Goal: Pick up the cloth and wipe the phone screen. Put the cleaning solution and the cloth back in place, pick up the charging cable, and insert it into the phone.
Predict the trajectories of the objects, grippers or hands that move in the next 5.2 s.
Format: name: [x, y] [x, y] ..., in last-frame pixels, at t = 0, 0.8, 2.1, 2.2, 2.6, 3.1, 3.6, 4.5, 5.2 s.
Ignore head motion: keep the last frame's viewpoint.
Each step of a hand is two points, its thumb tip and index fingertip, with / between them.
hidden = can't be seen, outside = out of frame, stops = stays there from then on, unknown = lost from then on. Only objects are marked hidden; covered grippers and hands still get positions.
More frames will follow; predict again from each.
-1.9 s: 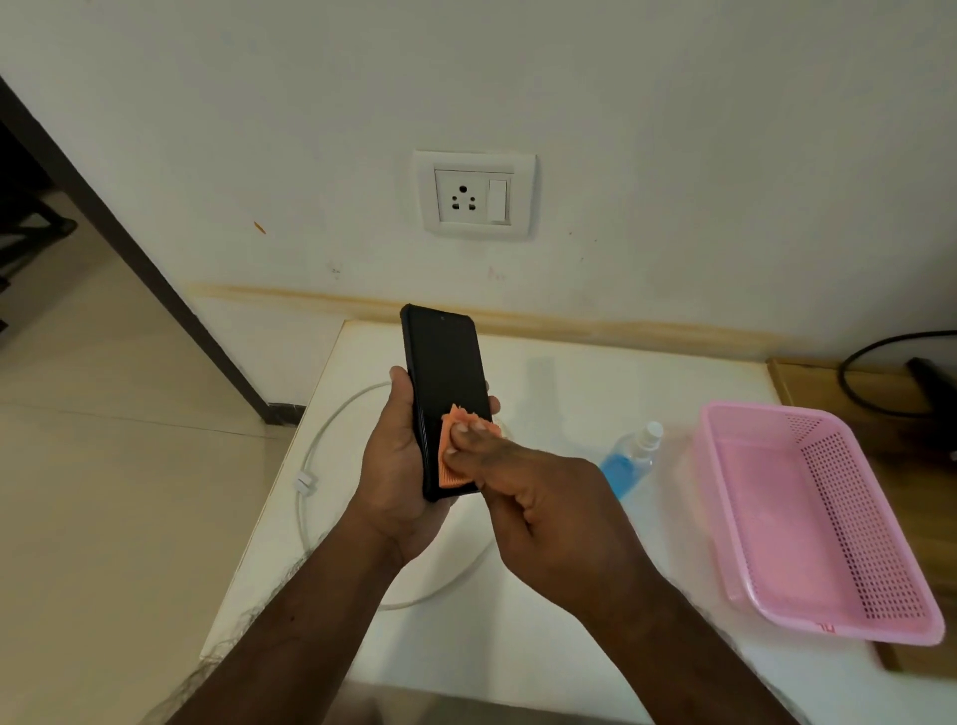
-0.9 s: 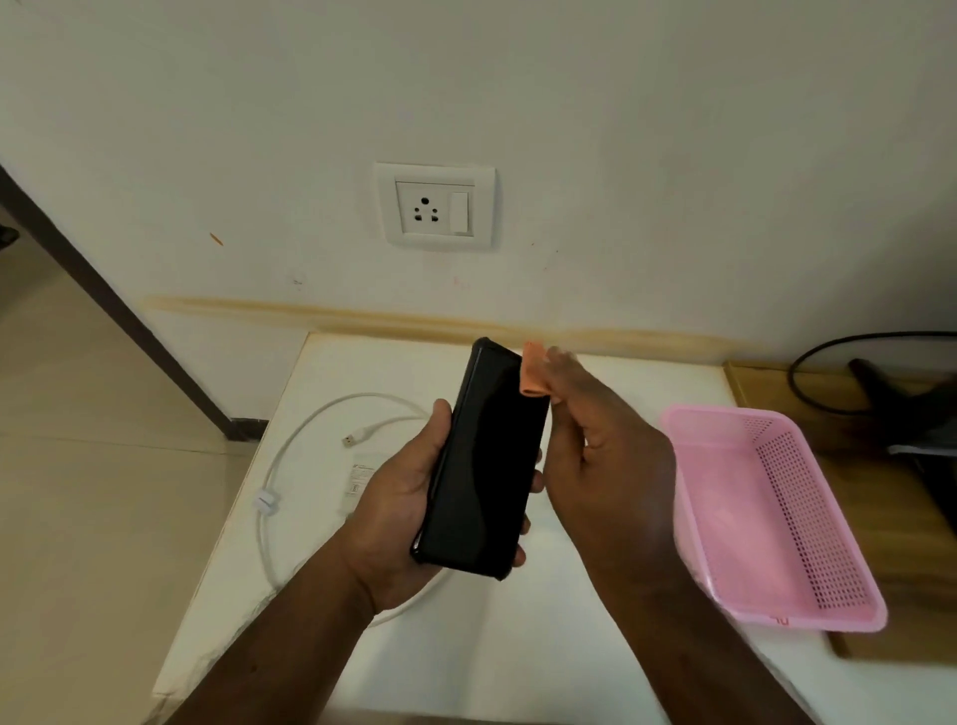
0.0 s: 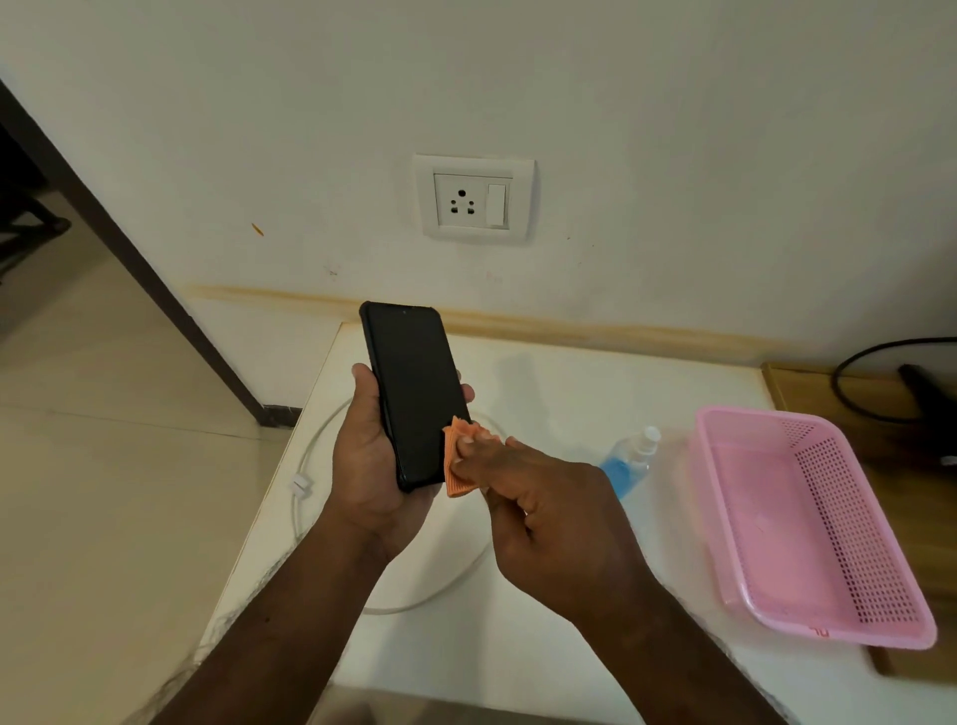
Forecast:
black smartphone: [416, 395] [453, 408] [501, 439] [504, 440] [524, 452] [542, 487] [557, 496] [563, 503] [569, 526]
orange cloth: [465, 453] [612, 392] [629, 537] [630, 546] [640, 553] stops
left hand: [361, 370]/[441, 358] [402, 375]/[476, 383] [463, 394]/[532, 407] [465, 394]/[534, 410] [486, 404]/[544, 428] [502, 444]/[532, 465] [516, 448]/[520, 479] [552, 491]/[526, 494] [653, 497]/[607, 432]
right hand: [472, 496]/[455, 443] [651, 386]/[631, 361] unknown

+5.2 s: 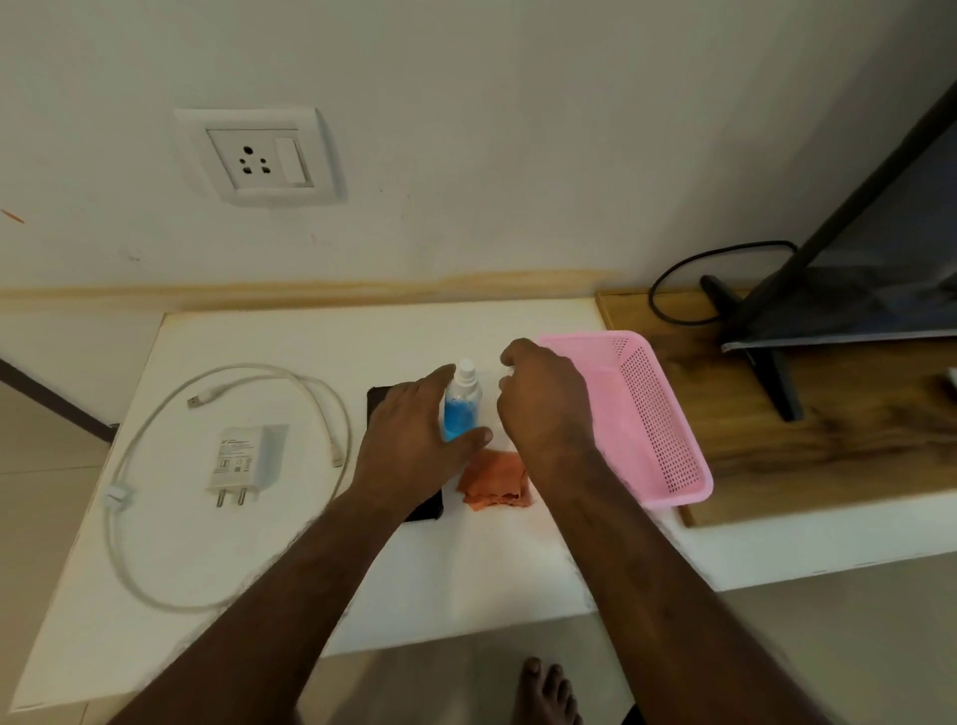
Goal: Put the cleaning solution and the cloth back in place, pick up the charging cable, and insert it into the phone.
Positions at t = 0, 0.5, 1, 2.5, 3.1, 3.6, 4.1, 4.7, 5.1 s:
small spray bottle of blue cleaner: [461, 404] [443, 388] [405, 376] [414, 371] [480, 371] stops
small clear bottle cap: hidden [508, 307] [444, 306] [437, 312] [494, 326] stops
white charging cable: [182, 608] [182, 608] [182, 608] [182, 608] [182, 608] [182, 608] [182, 608] [182, 608] [136, 615]
left hand: [491, 425]/[449, 374] [467, 394]/[429, 359] [426, 390]/[390, 350] [446, 398]/[399, 321] [385, 394]/[349, 354] [331, 395]/[294, 368] [214, 413]/[179, 398] [184, 416]/[161, 411] [174, 420]/[146, 424]
right hand: [501, 390]/[507, 354] [507, 303]/[506, 275] [449, 314]/[450, 285] [407, 360]/[432, 328] [476, 356]/[493, 332] [476, 369]/[496, 331] [353, 388]/[362, 372] [295, 392]/[315, 382] [305, 403]/[321, 389]

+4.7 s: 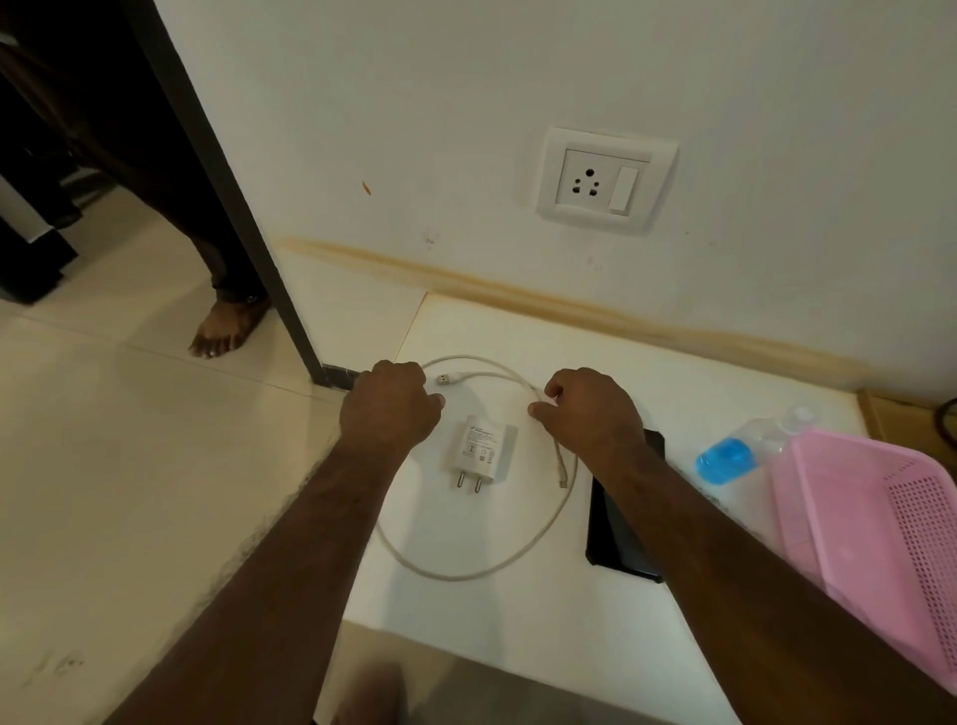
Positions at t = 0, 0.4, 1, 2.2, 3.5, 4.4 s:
black smartphone: [616, 516] [616, 516] [616, 516] [620, 480] [648, 452] [662, 433]
white charging cable: [447, 578] [444, 582] [457, 608] hidden hidden outside
left hand: [440, 393]/[416, 381] [431, 393]/[404, 388] [411, 393]/[389, 383] [471, 412]/[474, 424] [560, 455]/[554, 474] [604, 455]/[588, 462]
right hand: [534, 402]/[548, 397] [542, 415]/[554, 405] [543, 381]/[552, 386] [585, 481]/[659, 482] [674, 414]/[614, 446] [694, 396]/[641, 412]

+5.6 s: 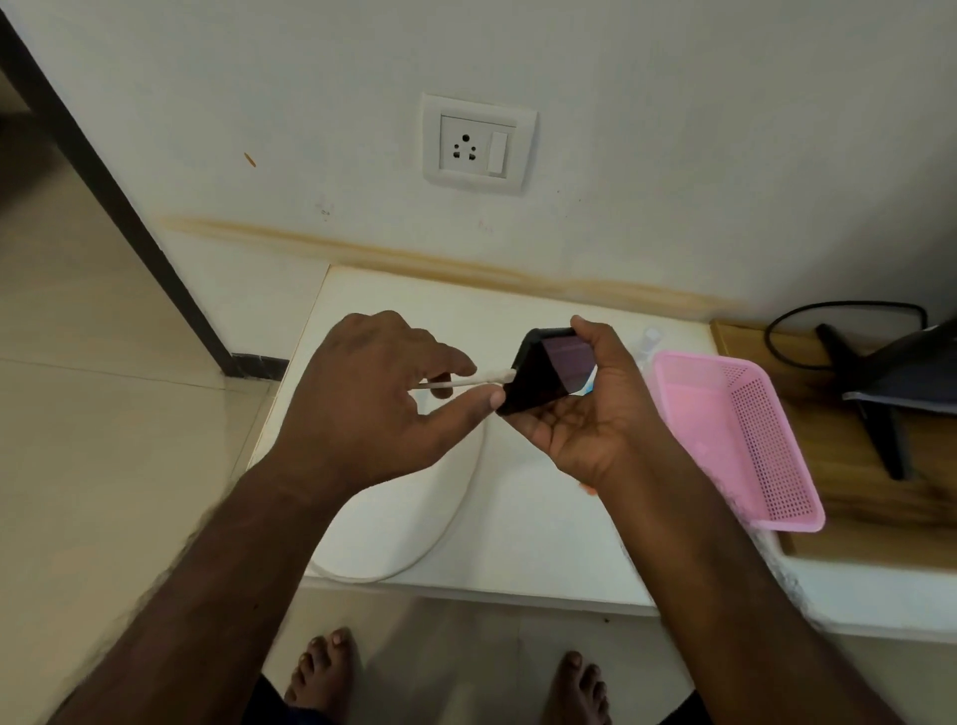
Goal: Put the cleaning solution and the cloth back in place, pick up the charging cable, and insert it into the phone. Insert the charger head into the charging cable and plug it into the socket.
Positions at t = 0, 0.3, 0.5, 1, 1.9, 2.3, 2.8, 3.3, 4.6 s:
black smartphone: [549, 368] [540, 377] [541, 380] [557, 350] [423, 265] [290, 205] [255, 196] [231, 201] [273, 269]
white charging cable: [356, 580] [358, 580] [360, 581] [375, 579] [365, 589] [360, 584] [374, 577] [372, 603] [384, 627]
left hand: [501, 387]/[477, 374] [492, 377]/[479, 396] [488, 379]/[470, 400] [523, 428]/[469, 330] [426, 345]/[373, 285] [349, 307]/[260, 228] [323, 293]/[219, 215] [317, 293]/[214, 221] [313, 322]/[263, 286]
right hand: [562, 324]/[534, 357] [551, 335]/[533, 365] [547, 339]/[533, 369] [547, 326]/[556, 347] [416, 262]/[483, 303] [471, 340]/[487, 339] [470, 359]/[463, 355] [450, 338]/[469, 378] [491, 390]/[499, 401]

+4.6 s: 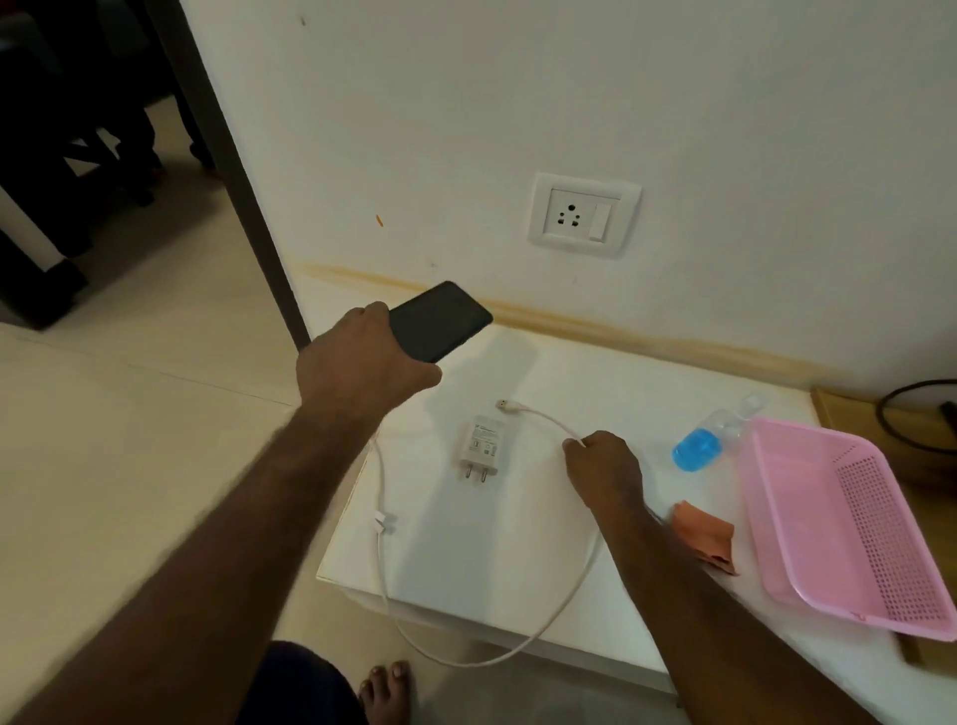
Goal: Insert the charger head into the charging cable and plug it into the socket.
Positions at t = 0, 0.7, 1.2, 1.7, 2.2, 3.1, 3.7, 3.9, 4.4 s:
black smartphone: [426, 327] [407, 391] [421, 428] [425, 437] [449, 431] stops
white charging cable: [467, 665] [574, 684] [587, 704] [582, 718] [574, 708] [596, 701] [639, 689] [638, 678] [618, 674]
white charger adapter: [483, 444] [483, 444] [483, 444] [483, 444] [483, 444] [542, 406] [587, 404] [584, 401] [580, 417]
left hand: [429, 366]/[390, 332] [420, 410]/[357, 409] [436, 444]/[371, 428] [454, 461]/[380, 447] [497, 447]/[449, 404] [568, 431]/[536, 356] [612, 432]/[589, 367] [605, 425]/[582, 363] [581, 443]/[584, 374]
right hand: [576, 440]/[582, 452] [613, 388]/[610, 392] [583, 414]/[580, 411] [596, 428]/[593, 430] [599, 430]/[592, 437] [647, 406]/[638, 410] [681, 426]/[656, 413] [673, 421]/[657, 411] [639, 431]/[639, 428]

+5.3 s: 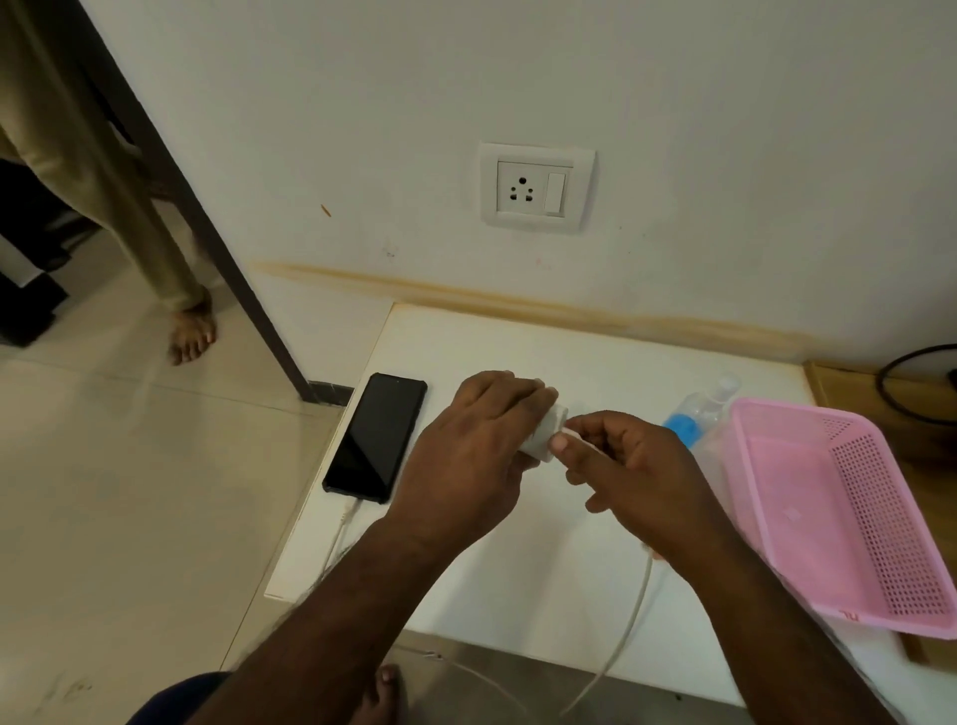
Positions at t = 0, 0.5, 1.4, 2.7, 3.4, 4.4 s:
black smartphone: [375, 437] [375, 437] [397, 429] [445, 443] [443, 441] [452, 447]
white charging cable: [562, 713] [588, 693] [531, 705] [506, 598] [496, 586] [494, 577]
white charger adapter: [541, 431] [563, 403] [518, 301] [517, 222] [514, 210] [519, 214]
left hand: [531, 456]/[545, 397] [501, 424]/[462, 334] [431, 448]/[377, 437] [466, 393]/[418, 377] [459, 386]/[416, 368] [454, 378]/[426, 327]
right hand: [559, 436]/[560, 430] [579, 411]/[575, 410] [518, 307]/[520, 320] [508, 235]/[515, 240] [507, 218]/[512, 239] [547, 208]/[549, 244]

